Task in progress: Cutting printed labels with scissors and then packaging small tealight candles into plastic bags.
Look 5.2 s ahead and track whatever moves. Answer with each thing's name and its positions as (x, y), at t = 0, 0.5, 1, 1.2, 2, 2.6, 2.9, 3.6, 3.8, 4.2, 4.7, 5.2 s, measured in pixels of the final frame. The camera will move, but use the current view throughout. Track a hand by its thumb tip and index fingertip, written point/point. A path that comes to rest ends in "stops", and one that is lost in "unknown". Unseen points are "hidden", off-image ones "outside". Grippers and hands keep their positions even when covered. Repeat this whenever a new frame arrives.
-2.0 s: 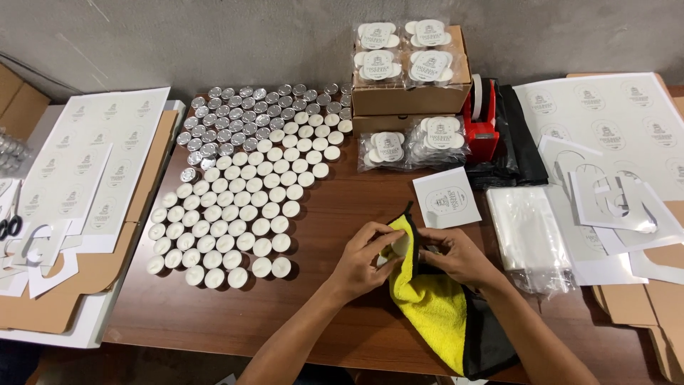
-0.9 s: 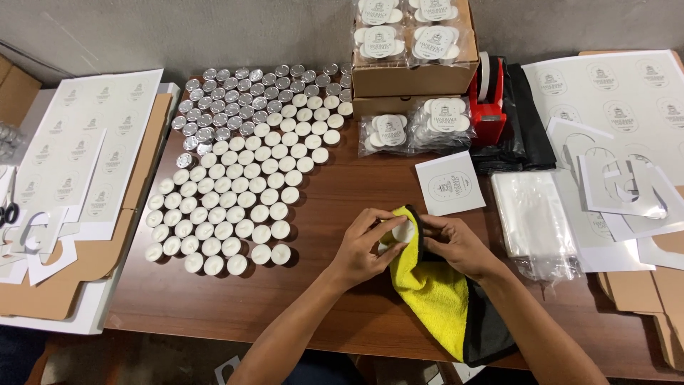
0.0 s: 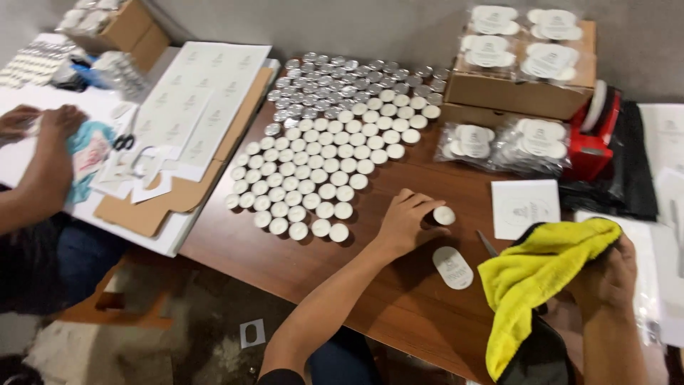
yellow and grey cloth: (534, 289) (526, 283) (514, 287) (511, 289) (508, 313) (499, 306) (510, 296) (510, 287) (509, 281) (507, 277) (501, 280) (501, 307)
white tealight candle: (339, 232) (339, 230) (340, 230) (387, 231) (502, 232) (499, 232) (467, 198) (443, 198) stops
white tealight candle: (395, 151) (395, 151) (395, 151) (395, 151) (395, 151) (395, 151) (395, 151) (395, 151) (395, 151) (398, 149) (462, 184) (502, 225)
left hand: (442, 224)/(442, 203) (351, 236)/(326, 228) (351, 238)/(334, 227) (393, 244)/(374, 217) (503, 242)/(508, 216) (500, 244)/(504, 220) (469, 214)/(465, 191) (434, 192)/(429, 174) (410, 168)/(400, 156) (404, 155)/(388, 150) (465, 196)/(458, 174) (503, 237)/(508, 212)
right hand: (600, 243)/(594, 229) (577, 241)/(572, 230) unknown

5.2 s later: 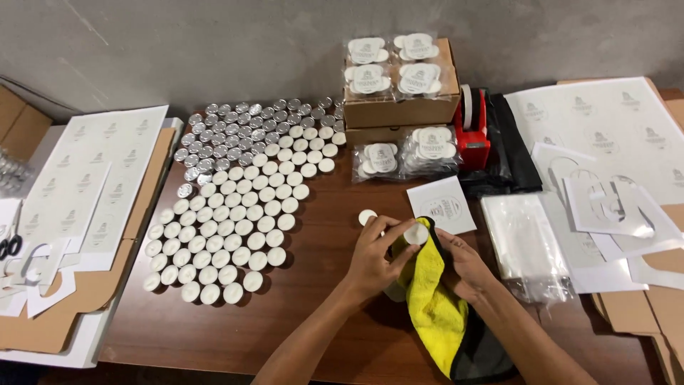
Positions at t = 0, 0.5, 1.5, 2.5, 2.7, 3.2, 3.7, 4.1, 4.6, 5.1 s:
yellow and grey cloth: (444, 307) (441, 310) (443, 300) (434, 282) (432, 281) (432, 289) (443, 310) (442, 307) (437, 305) (434, 305)
white tealight candle: (416, 233) (413, 234) (394, 221) stops
white tealight candle: (285, 221) (285, 221) (285, 221) hidden hidden (322, 209) (410, 239) stops
left hand: (418, 245)/(416, 221) (414, 245)/(413, 222) (397, 232)/(391, 212) (301, 207)/(285, 210) (298, 221)/(281, 225) (323, 217)/(314, 209) (412, 251)/(413, 223) (410, 251)/(412, 226) stops
right hand: (440, 240)/(427, 232) (429, 241)/(417, 229) (453, 222)/(450, 224) (459, 218)/(463, 218) (460, 217)/(464, 220) (453, 222)/(455, 218) (429, 245)/(414, 235) (420, 248)/(410, 230) (425, 249)/(416, 245) (428, 241)/(418, 239)

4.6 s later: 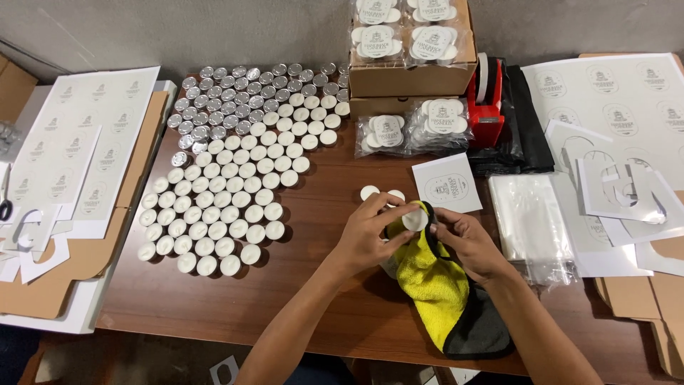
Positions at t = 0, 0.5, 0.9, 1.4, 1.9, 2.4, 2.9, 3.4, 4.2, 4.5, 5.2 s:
yellow and grey cloth: (442, 287) (442, 288) (469, 287) (448, 285) (611, 351) (642, 351) stops
white tealight candle: (415, 218) (415, 218) (393, 214) (393, 221) stops
small clear plastic bag: hidden hidden hidden hidden hidden hidden hidden (557, 271) (624, 317) (671, 326) (398, 245)
left hand: (414, 231)/(417, 206) (414, 230)/(414, 205) (394, 225)/(392, 205) (400, 235)/(396, 208) (416, 220)/(415, 215) (444, 238)/(442, 231) (533, 289)/(547, 255) (526, 276)/(541, 247) (534, 268)/(538, 244) (541, 292)/(556, 252) (378, 233)/(379, 225)
right hand: (430, 228)/(420, 224) (434, 220)/(424, 218) (523, 256)/(527, 228) (440, 326)/(440, 289) (617, 378)/outside (653, 364)/(665, 372) (563, 289)/(560, 288) (557, 280)/(560, 282) outside outside (444, 240)/(445, 247)

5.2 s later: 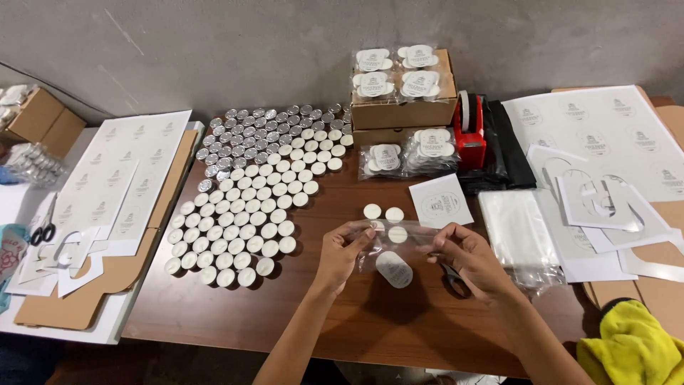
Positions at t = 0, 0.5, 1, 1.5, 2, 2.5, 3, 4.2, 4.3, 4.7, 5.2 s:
white tealight candle: (398, 234) (398, 234) (398, 234) (398, 234) (398, 234) (398, 234) hidden (404, 226) (397, 235) (391, 232) (401, 220)
small clear plastic bag: (395, 242) (384, 239) (392, 241) (391, 242) (393, 252) (378, 219) (365, 222) (349, 218) (349, 220) (355, 220) (370, 221)
left hand: (378, 231)/(379, 225) (363, 230)/(364, 225) (375, 234)/(378, 224) (377, 234)/(378, 225) (374, 236)/(383, 236) (332, 231)/(364, 204) (344, 210)/(370, 201) (324, 204)/(344, 195) (321, 204)/(343, 195) (341, 209)/(353, 197) (363, 220)/(364, 203)
right hand: (435, 235)/(437, 242) (413, 231)/(417, 227) (419, 231)/(424, 230) (423, 235)/(416, 237) (414, 247)/(401, 242) (403, 229)/(400, 218) (373, 232)/(374, 221) (396, 236)/(404, 216) (391, 246)/(399, 221) (390, 240)/(406, 229) (399, 232)/(420, 231)

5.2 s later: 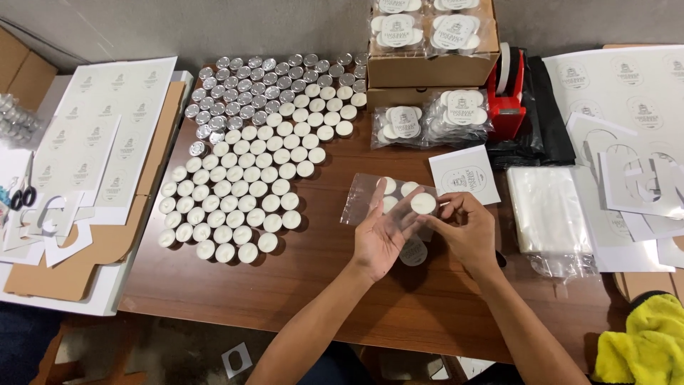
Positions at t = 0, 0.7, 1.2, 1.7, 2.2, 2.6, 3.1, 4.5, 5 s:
white tealight candle: (409, 189) (409, 189) (409, 189) (409, 189) (409, 189) (409, 189) (409, 189) (484, 209) (472, 211)
white tealight candle: (423, 203) (406, 209) (396, 199) (394, 205) (412, 195) (402, 201) (388, 192) (383, 187) (384, 188)
small clear plastic bag: (387, 203) (393, 210) (402, 219) (409, 221) (423, 219) (422, 221) (414, 209) (409, 201) (409, 203)
left hand: (380, 202)/(380, 180) (389, 210)/(393, 188) (407, 224)/(420, 207) (427, 221)/(434, 214) (391, 206)/(412, 199) (398, 201)/(402, 199) (376, 192)/(384, 188) (368, 187)/(379, 180) (369, 187)/(380, 179)
right hand: (421, 217)/(444, 217) (424, 218)/(419, 213) (428, 225)/(408, 203) (427, 217)/(414, 209) (451, 221)/(423, 205) (441, 219)/(413, 206) (451, 200)/(440, 189) (475, 224)/(476, 199) (472, 222)/(469, 203)

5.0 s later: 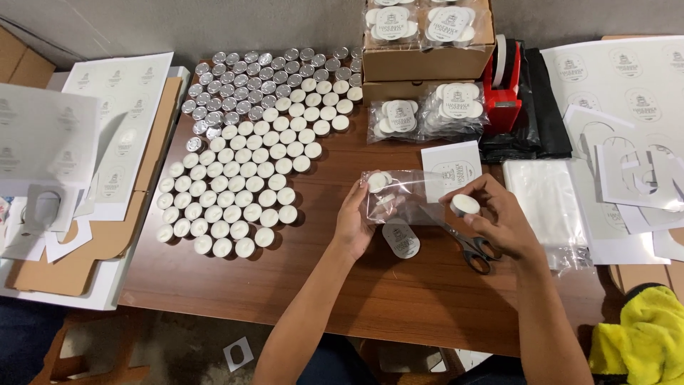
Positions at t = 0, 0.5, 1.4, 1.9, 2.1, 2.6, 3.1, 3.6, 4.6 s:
white tealight candle: (385, 199) (385, 199) (385, 199) (385, 199) (385, 199) (385, 199) (385, 199) (448, 175) (427, 206)
white tealight candle: (465, 204) (475, 179) (440, 196) (427, 197) (423, 194) (420, 193) (358, 156) (381, 171) (407, 184)
white tealight candle: (378, 182) (377, 180) (388, 188) (402, 194) (400, 194) (397, 193) (340, 165) (362, 173) (383, 184)
small clear plastic bag: (404, 197) (404, 195) (414, 203) (425, 209) (424, 209) (420, 210) (369, 169) (390, 182) (412, 200)
left hand: (364, 182)/(375, 174) (365, 182)/(376, 176) (376, 185)/(386, 177) (389, 196)/(396, 185) (390, 196)/(396, 184) (386, 194)/(393, 182) (329, 169)/(334, 164) (351, 175)/(358, 166) (372, 187)/(379, 176)
right hand: (464, 215)/(462, 196) (462, 197)/(484, 173) (441, 212)/(444, 185) (435, 212)/(438, 184) (439, 209)/(439, 193) (437, 204)/(435, 198) (400, 209)/(413, 194) (441, 190)/(457, 171) (431, 217)/(429, 194)

